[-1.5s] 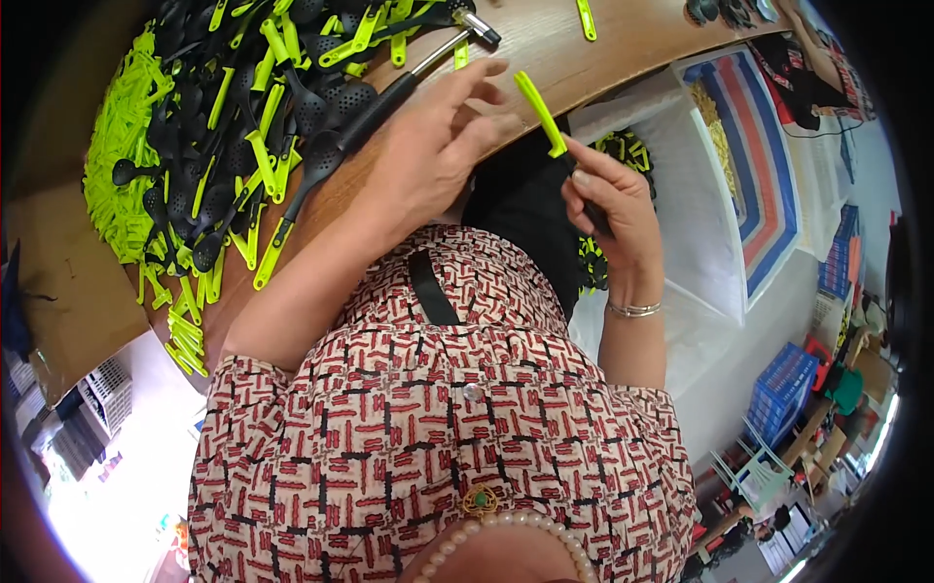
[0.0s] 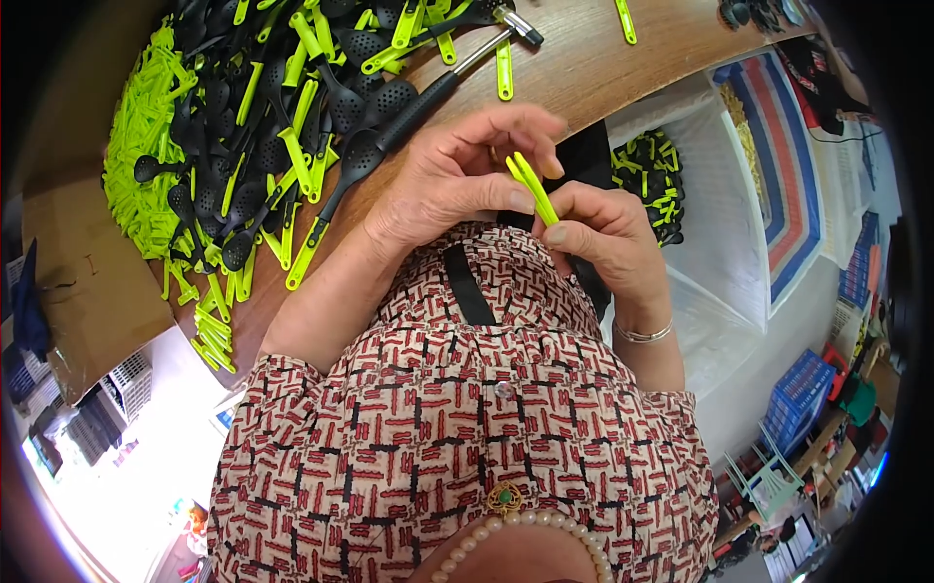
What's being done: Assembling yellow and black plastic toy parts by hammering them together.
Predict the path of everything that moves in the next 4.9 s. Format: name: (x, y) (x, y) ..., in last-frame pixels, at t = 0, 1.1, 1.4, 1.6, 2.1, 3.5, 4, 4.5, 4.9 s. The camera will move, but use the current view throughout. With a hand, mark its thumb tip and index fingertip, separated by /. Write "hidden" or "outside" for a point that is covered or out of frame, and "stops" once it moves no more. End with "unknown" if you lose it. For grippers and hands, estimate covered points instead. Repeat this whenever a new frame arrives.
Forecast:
black toy utensil with yellow handle: (552, 222) (573, 192) (577, 199) (575, 202) (556, 195) hidden hidden hidden hidden
black toy utensil with yellow handle: hidden hidden hidden hidden hidden outside outside (593, 34) (621, 62)
left hand: (532, 202)/(551, 141) (534, 199)/(548, 165) (531, 198)/(546, 170) (522, 174)/(535, 161) (529, 170)/(533, 149) unknown
right hand: (540, 230)/(535, 231) (560, 192)/(570, 170) (560, 208)/(570, 183) (556, 217)/(565, 185) (555, 201)/(559, 186) (631, 109)/(644, 91) (597, 49)/(610, 35) (605, 52)/(591, 47) (594, 74)/(588, 77)

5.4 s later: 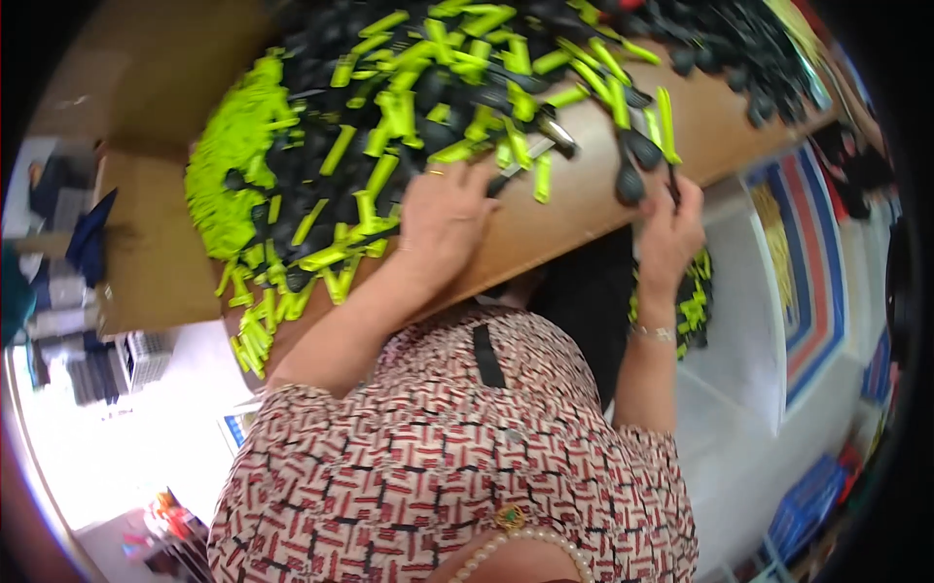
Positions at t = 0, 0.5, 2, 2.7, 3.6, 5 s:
small hammer with black grip: (501, 181) (476, 148) (556, 232) (577, 222) (548, 200) (495, 201)
black toy utensil with yellow handle: (671, 163) (657, 160) (674, 243) (628, 233) (640, 234) hidden
black toy utensil with yellow handle: (622, 134) (637, 149) (616, 241) (599, 233) (605, 237) hidden
left hand: (491, 207)/(483, 175) (481, 157)/(477, 154) (506, 255)/(541, 224) (523, 248)/(561, 218) (508, 226)/(533, 191) (462, 220)/(469, 185)
right hand: (654, 184)/(661, 177) (645, 195)/(659, 188) (639, 278)/(649, 273) (627, 264)/(601, 257) (620, 285)/(613, 261) (616, 142)/(621, 133)

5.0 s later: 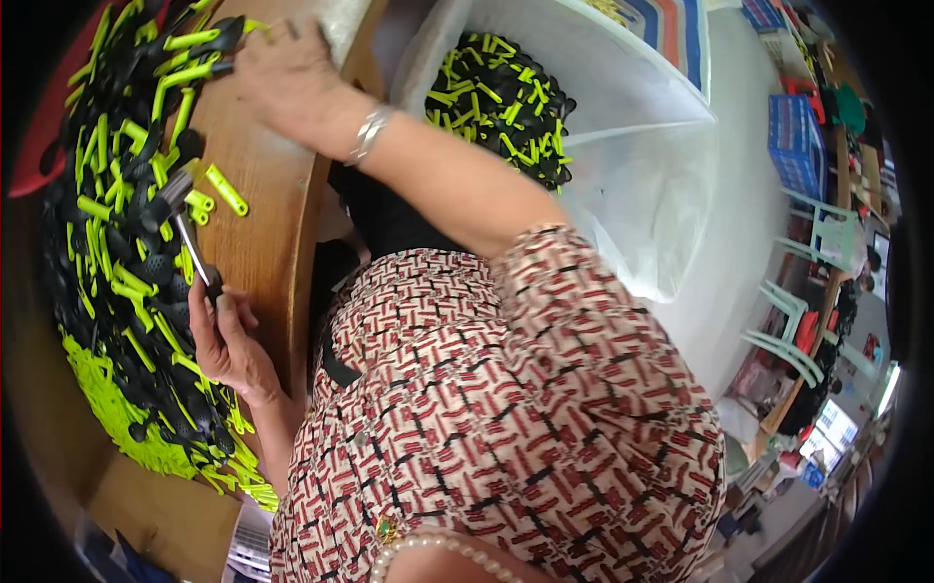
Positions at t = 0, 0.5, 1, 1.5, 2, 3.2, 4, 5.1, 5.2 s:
small hammer with black grip: (204, 274) (225, 275) (259, 244) (237, 231) (243, 246) (229, 221) (232, 261) (246, 268) (247, 256)
black toy utensil with yellow handle: (222, 67) (219, 99) (302, 173) (301, 171) hidden hidden hidden hidden hidden
black toy utensil with yellow handle: hidden hidden hidden hidden (203, 47) (330, 144) (429, 66) hidden hidden
black toy utensil with yellow handle: hidden hidden hidden hidden hidden hidden (156, 121) (221, 119) (249, 138)
left hand: (222, 296)/(199, 269) (236, 292)/(211, 270) (266, 281)/(248, 247) (249, 273)/(227, 240) (256, 281)/(231, 252) (247, 263)/(221, 225) (252, 290)/(221, 263) (261, 297)/(240, 272) (260, 284)/(239, 258)
right hand: (265, 77)/(265, 64) (267, 109)/(254, 96) (360, 158)/(356, 172) (371, 151)/(360, 162) (312, 11)/outside (407, 142)/(387, 133) (465, 36)/(464, 23) (304, 66)/(276, 73) (342, 91)/(304, 86)

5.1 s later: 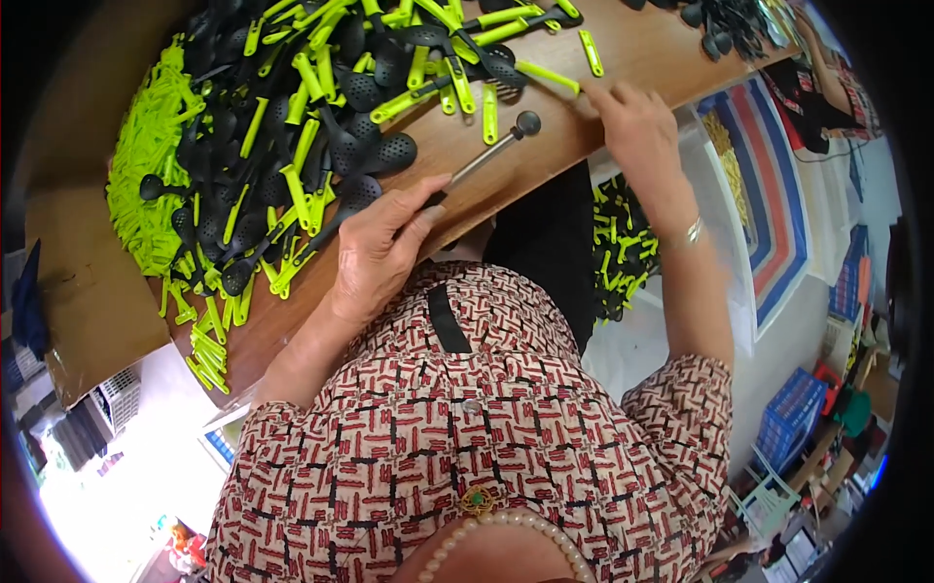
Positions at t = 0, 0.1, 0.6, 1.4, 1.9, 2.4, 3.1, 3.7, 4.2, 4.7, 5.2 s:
small hammer with black grip: (451, 181) (464, 175) (498, 180) (491, 192) (466, 157) (477, 172) (461, 163) (508, 186) (486, 157) (486, 171) (501, 161)
black toy utensil with yellow handle: (581, 90) (586, 124) (590, 168) (572, 173) (582, 175) hidden hidden hidden hidden hidden hidden
black toy utensil with yellow handle: hidden hidden hidden hidden hidden (535, 25) (542, 13) (583, 173) (584, 169) hidden hidden
left hand: (435, 212)/(445, 179) (447, 202)/(458, 170) (481, 204)/(501, 172) (471, 217)/(495, 184) (440, 186)/(465, 148) (450, 203)/(476, 168) (434, 192)/(454, 160) (482, 214)/(505, 178) (458, 181)/(484, 148) (456, 202)/(481, 167) (484, 177)/(501, 152)
right hand: (604, 108)/(584, 89) (609, 148)/(592, 119) (597, 193)/(595, 158) (575, 196)/(576, 173) (589, 198)/(591, 176) (585, 38)/(583, 21) (554, 33)/(540, 13) (585, 175)/(581, 161) (587, 171)/(586, 165) (523, 22)/(513, 12) outside

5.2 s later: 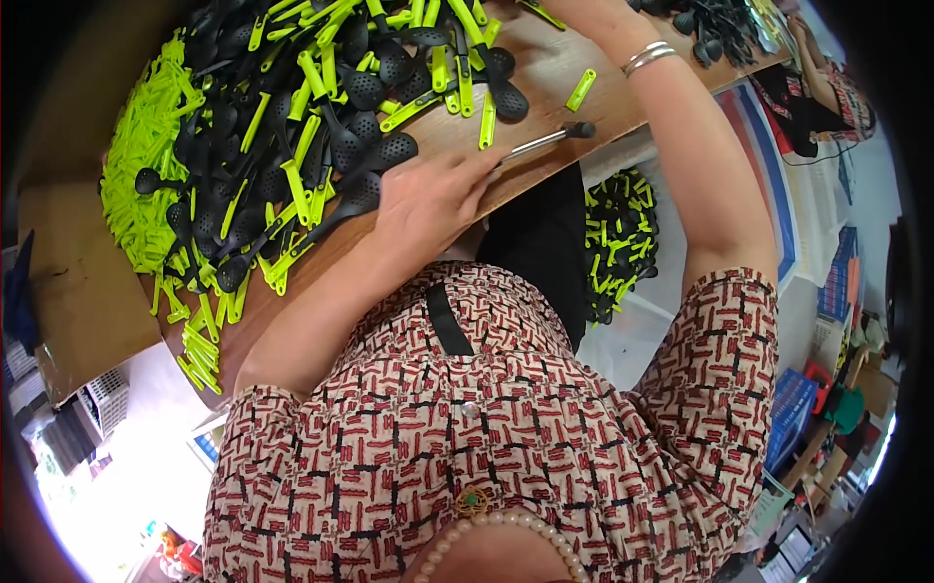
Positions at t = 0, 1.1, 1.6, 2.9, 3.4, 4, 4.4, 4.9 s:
small hammer with black grip: (496, 160) (504, 166) (467, 151) (450, 149) (483, 168) (475, 155) (486, 177) (455, 155)
black toy utensil with yellow handle: hidden hidden hidden (594, 3) (595, 152) (585, 170) (626, 193) hidden
left hand: (480, 176)/(496, 152) (482, 187)/(513, 154) (443, 182)/(468, 148) (444, 170)/(447, 141) (466, 189)/(480, 158) (458, 186)/(486, 152) (461, 200)/(486, 165) (437, 186)/(451, 152)
right hand: outside (593, 153)/(590, 158) (606, 156)/(600, 159) (579, 1)/(589, 9) (577, 155)/(591, 146) (569, 168)/(581, 157) (611, 187)/(613, 176) (476, 31)/(491, 31)

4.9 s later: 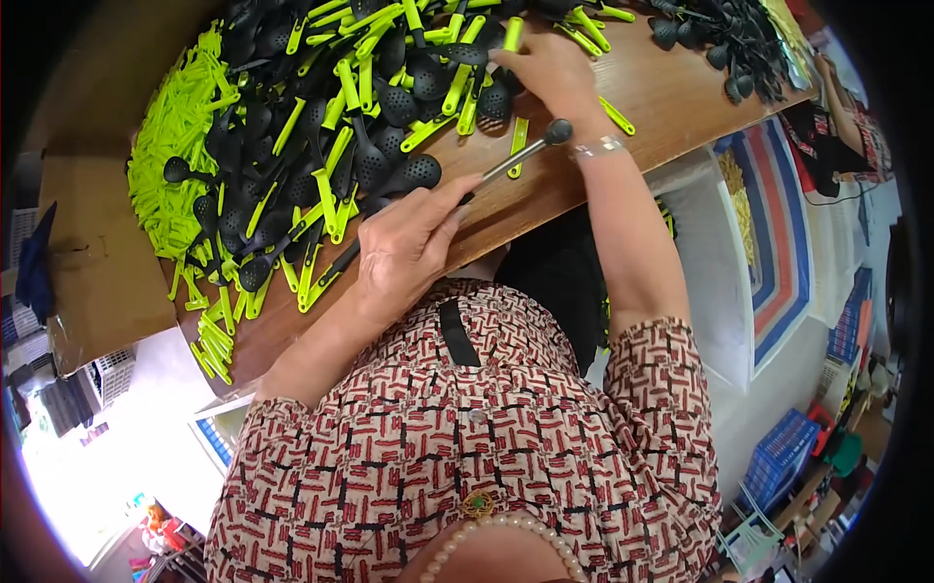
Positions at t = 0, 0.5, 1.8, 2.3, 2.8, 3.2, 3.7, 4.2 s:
small hammer with black grip: (479, 182) (452, 192) (485, 196) (468, 214) (462, 200) (432, 216) (467, 202) (467, 202)
black toy utensil with yellow handle: (506, 61) (589, 147) hidden hidden hidden hidden hidden hidden
black toy utensil with yellow handle: hidden hidden hidden (464, 26) (627, 171) (570, 190) (564, 196) (572, 200)
left hand: (459, 213)/(474, 181) (437, 212)/(448, 180) (460, 220)/(485, 190) (445, 238)/(468, 207) (430, 228)/(456, 201) (444, 204)/(444, 172) (520, 162)/(513, 132) (509, 151)/(510, 132)
right hand: (509, 55)/(524, 56) (578, 143)/(588, 143) (655, 203)/(665, 194) (481, 36)/(479, 35) (633, 199)/(630, 204) (577, 214)/(567, 216) (568, 217)/(557, 221) (579, 214)/(565, 216)

